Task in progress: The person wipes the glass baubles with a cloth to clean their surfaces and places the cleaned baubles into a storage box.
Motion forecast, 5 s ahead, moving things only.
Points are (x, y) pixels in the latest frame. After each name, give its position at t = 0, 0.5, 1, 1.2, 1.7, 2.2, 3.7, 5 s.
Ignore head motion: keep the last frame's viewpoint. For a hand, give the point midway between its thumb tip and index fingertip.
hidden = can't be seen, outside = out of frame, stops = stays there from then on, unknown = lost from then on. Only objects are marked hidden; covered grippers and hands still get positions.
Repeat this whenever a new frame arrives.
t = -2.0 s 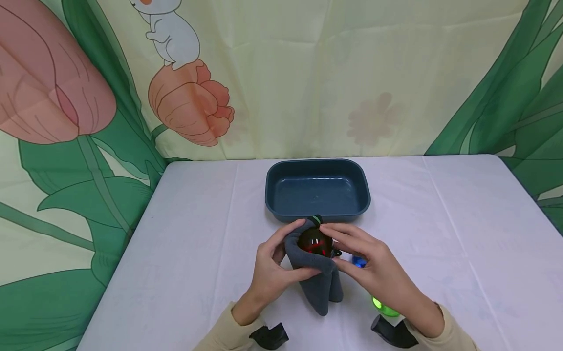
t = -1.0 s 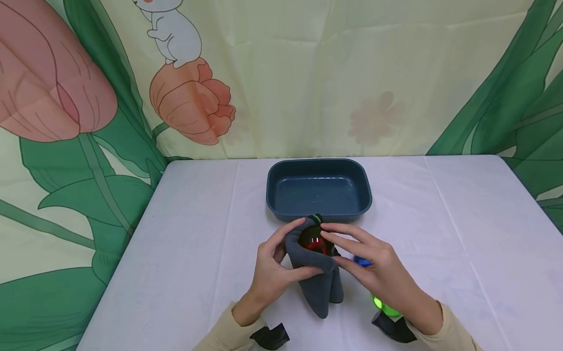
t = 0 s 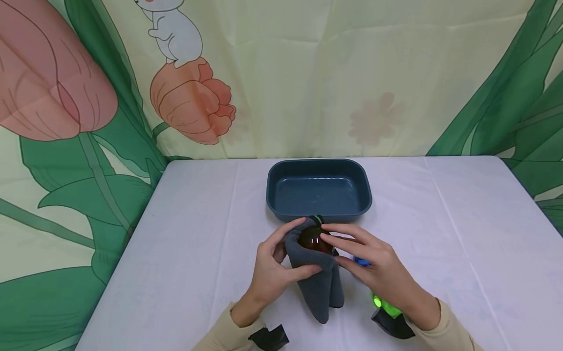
dark red glass bauble: (315, 242) (317, 242) (316, 241) (316, 241) (316, 242) (318, 245) (315, 201) (300, 196)
gray cleaning cloth: (317, 273) (318, 272) (316, 271) (317, 271) (316, 272) (315, 277) (297, 271) (299, 271)
left hand: (314, 243) (316, 245) (314, 242) (315, 243) (315, 244) (313, 245) (296, 250) (299, 251)
right hand: (332, 252) (333, 247) (328, 249) (329, 250) (328, 251) (327, 251) (318, 202) (299, 195)

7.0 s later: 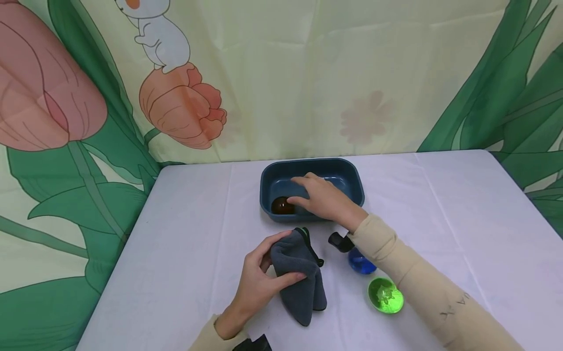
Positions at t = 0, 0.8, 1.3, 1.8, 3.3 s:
right hand: (293, 191) (311, 199) (324, 213) (333, 231) (354, 263)

